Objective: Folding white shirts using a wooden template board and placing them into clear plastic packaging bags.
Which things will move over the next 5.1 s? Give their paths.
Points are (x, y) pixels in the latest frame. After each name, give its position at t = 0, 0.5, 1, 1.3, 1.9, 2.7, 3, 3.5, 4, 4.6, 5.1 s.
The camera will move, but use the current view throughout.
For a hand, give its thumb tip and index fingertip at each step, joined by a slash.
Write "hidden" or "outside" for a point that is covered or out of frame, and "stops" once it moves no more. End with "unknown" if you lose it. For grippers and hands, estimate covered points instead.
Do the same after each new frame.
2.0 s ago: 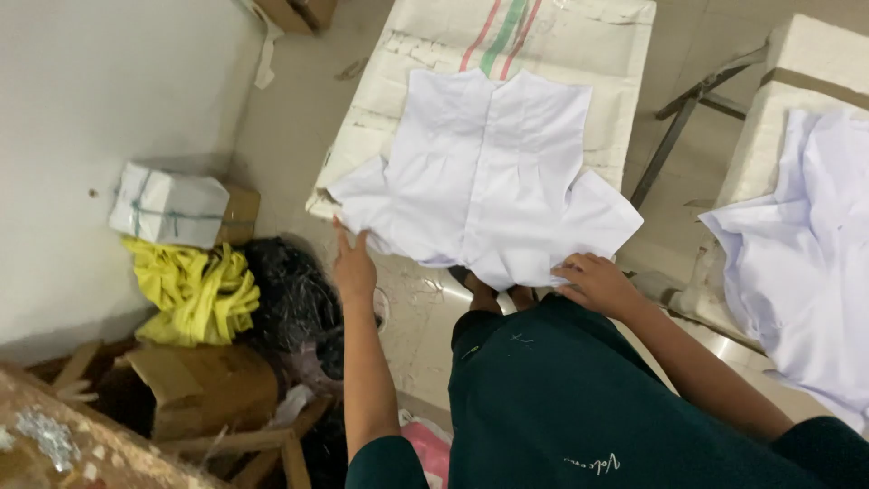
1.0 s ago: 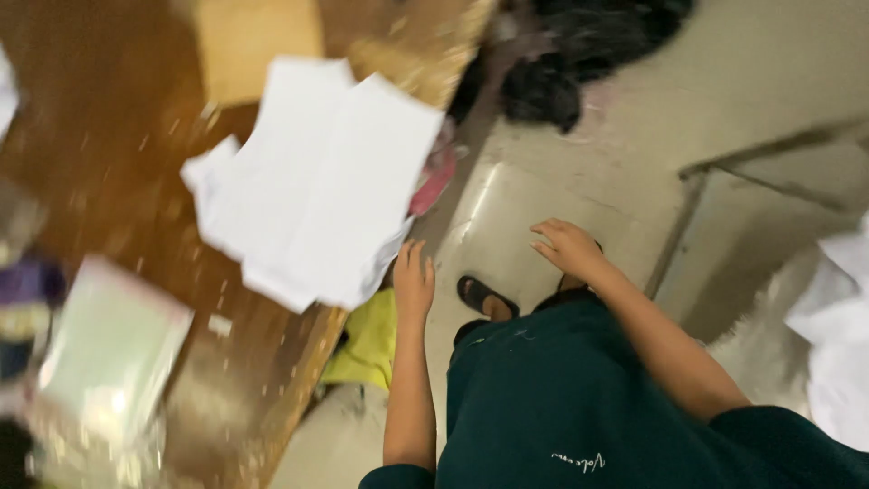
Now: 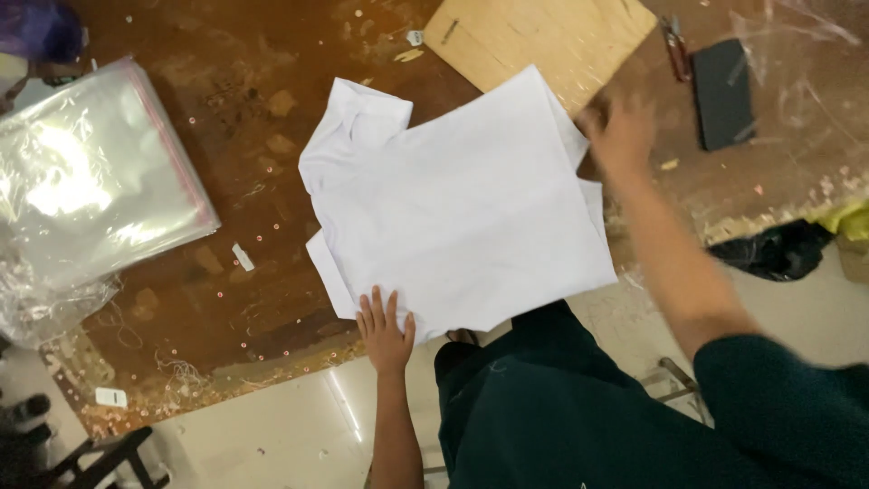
white short-sleeved shirt: (462, 211) (462, 211) (462, 211) (462, 211) (462, 211) (479, 219) (482, 233) (479, 210) (473, 201) (473, 196) (473, 215)
wooden template board: (540, 38) (542, 29) (447, 120) (397, 263) (389, 255) (380, 246) stops
left hand: (409, 315)/(394, 293) (409, 310)/(390, 287) (345, 327)/(358, 321) (324, 336)/(315, 324) (329, 337)/(322, 328) (430, 360)/(417, 335) (409, 364)/(408, 356) (430, 331)/(425, 314) (438, 311)/(432, 292) (333, 158)/(318, 141) (322, 186)/(322, 183)
right hand: (588, 112)/(607, 100) (598, 15)/outside (485, 139)/(491, 107) (400, 216)/(397, 198) (501, 332)/(499, 316) (586, 291)/(572, 309) (589, 283)/(587, 287) (501, 321)/(498, 298) (577, 262)/(591, 235) (508, 104)/(501, 79) (529, 131)/(528, 125)

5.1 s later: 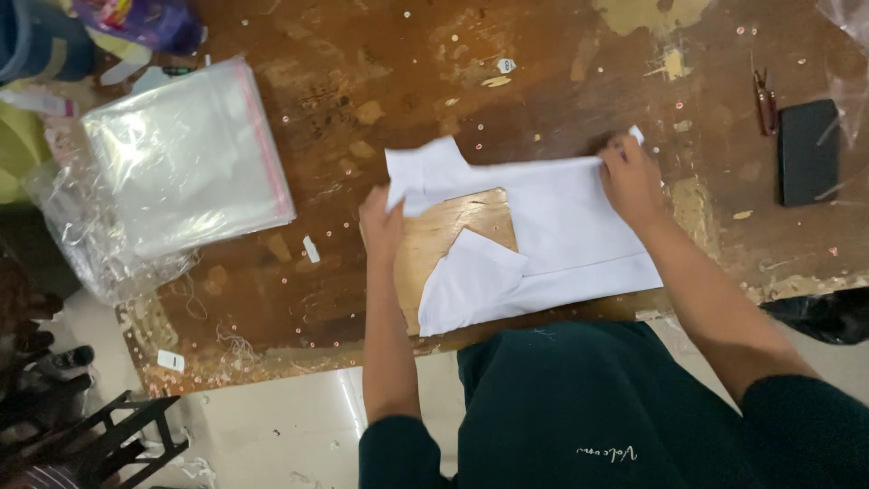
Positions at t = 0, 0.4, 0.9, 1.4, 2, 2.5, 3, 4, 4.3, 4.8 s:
white short-sleeved shirt: (532, 238) (527, 272) (534, 274) (522, 249) (434, 313) (416, 300) (384, 294) (452, 283) (450, 279) (443, 301)
wooden template board: (434, 251) (434, 251) (434, 251) (434, 251) (434, 251) (385, 276) (414, 253) (519, 303) stops
left hand: (402, 196)/(402, 193) (420, 279)/(431, 273) (516, 289)/(505, 271) (654, 281)/(653, 280) (434, 356)/(437, 349) (421, 354)/(410, 355) (397, 363)/(386, 372) (441, 334)/(436, 327) (437, 337)/(432, 327) (433, 328)/(418, 317)
right hand: (606, 167)/(606, 161) (600, 219)/(596, 203) (554, 230)/(546, 213) (625, 169)/(640, 157) (402, 240)/(404, 245) (412, 234)/(408, 212) (440, 210)/(438, 202) (516, 240)/(521, 226) (518, 231)/(523, 222) (547, 283)/(557, 273)

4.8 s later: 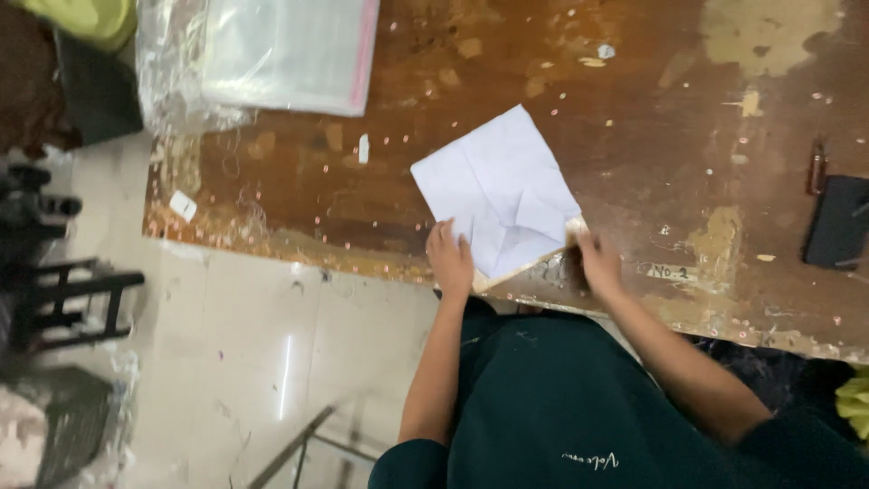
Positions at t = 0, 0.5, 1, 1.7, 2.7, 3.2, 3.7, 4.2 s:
white short-sleeved shirt: (496, 190) (494, 190) (499, 183) (493, 195) (507, 177) (492, 166) (523, 183) (587, 230)
wooden template board: (532, 265) (536, 273) (650, 318) (654, 128) stops
clear plastic packaging bag: hidden hidden hidden hidden (269, 3) outside (406, 75) (430, 170)
left hand: (460, 238)/(452, 221) (489, 197)/(491, 175) (519, 237)/(519, 205) (487, 252)/(453, 254) (421, 139)/(421, 133) (327, 78)/(325, 78) (398, 150)/(395, 157) (471, 244)/(464, 233)
right hand: (580, 234)/(587, 237) (539, 278)/(539, 283) (690, 387)/(678, 370) (544, 181)/(562, 166) (498, 179)/(515, 181) (486, 165)/(500, 176) (517, 188)/(527, 201) (581, 235)/(593, 241)

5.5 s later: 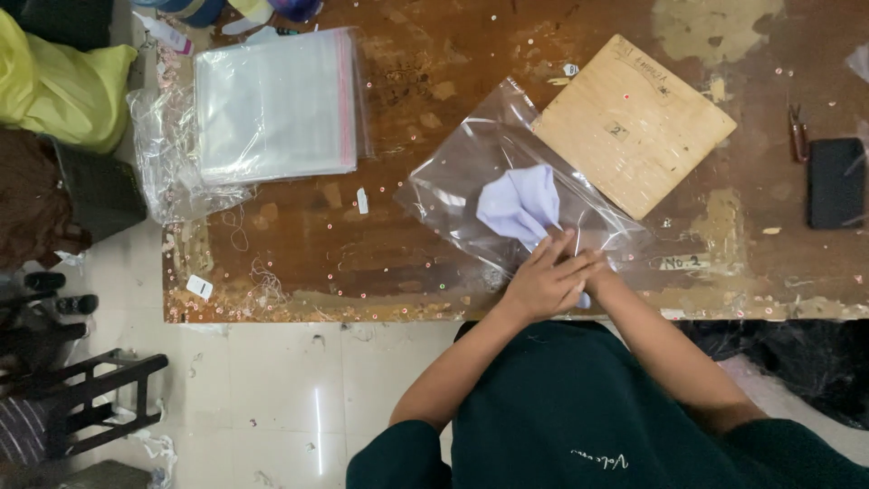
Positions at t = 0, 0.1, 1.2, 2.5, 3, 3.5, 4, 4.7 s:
white short-sleeved shirt: (523, 211) (514, 207) (514, 225) (506, 150) (505, 161) stops
clear plastic packaging bag: (516, 187) (520, 194) (518, 224) (515, 165) (512, 176) stops
left hand: (583, 284)/(603, 266) (591, 293)/(607, 283) (494, 265)/(454, 256) (485, 265)/(460, 240) (488, 276)/(492, 271) (475, 257)/(482, 259) (457, 255)/(459, 256) (465, 265)/(458, 265)
right hand: (550, 261)/(558, 250) (540, 250)/(545, 234) (541, 256)/(557, 225) (570, 240)/(572, 218) (498, 285)/(496, 279) (506, 283)/(509, 280) (808, 241)/(819, 223) (596, 233)/(597, 232)

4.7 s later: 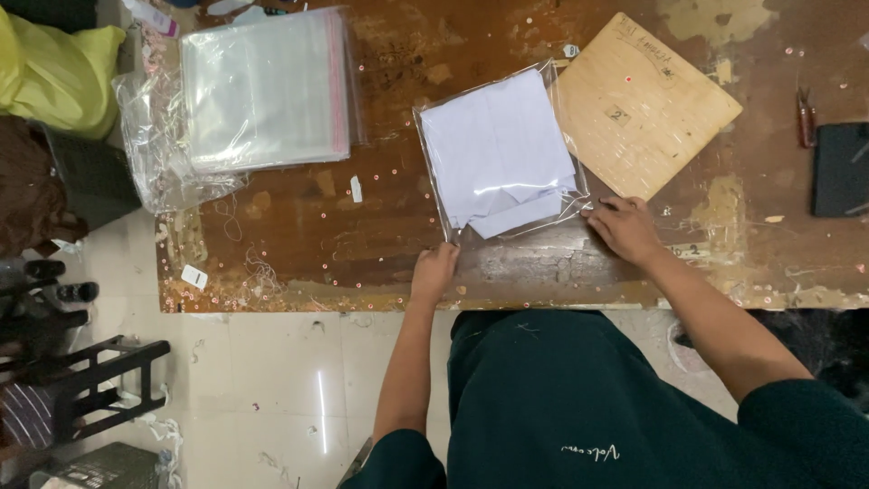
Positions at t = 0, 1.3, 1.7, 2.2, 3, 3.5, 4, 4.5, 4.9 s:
white short-sleeved shirt: (497, 152) (495, 192) (430, 82) hidden hidden hidden hidden hidden hidden
clear plastic packaging bag: (500, 156) (497, 196) (434, 87) hidden hidden hidden hidden hidden hidden
left hand: (458, 253)/(450, 253) (509, 292)/(524, 278) (484, 241)/(485, 228) (493, 227)/(501, 219) (553, 301)/(554, 279) outside outside outside outside
right hand: (590, 219)/(591, 218) (535, 174)/(552, 144) (479, 73)/(493, 73) (562, 144)/(569, 142) (624, 305)/(623, 295) outside outside outside outside

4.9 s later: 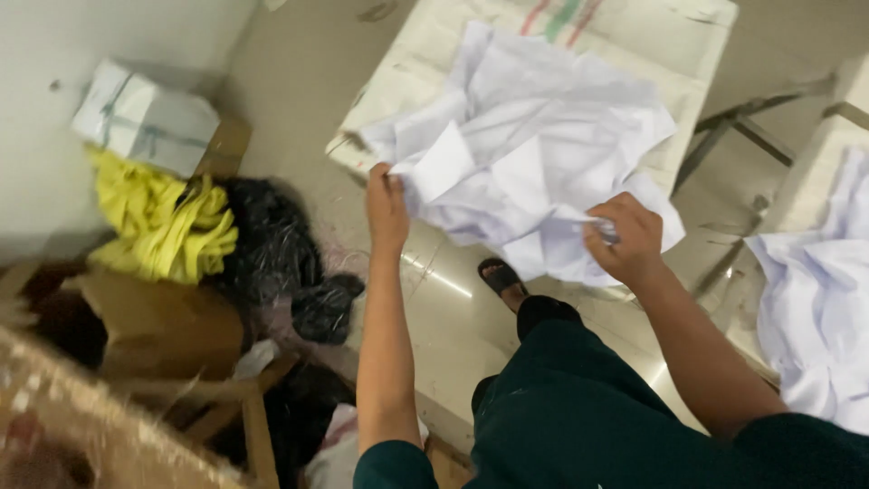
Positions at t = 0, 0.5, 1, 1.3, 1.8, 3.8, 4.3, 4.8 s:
white short-sleeved shirt: (530, 149) (322, 484) outside outside outside outside stops
left hand: (391, 174)/(391, 167) outside outside outside outside outside outside outside
right hand: (583, 225)/(588, 214) (418, 456)/(418, 458) outside outside outside outside outside outside

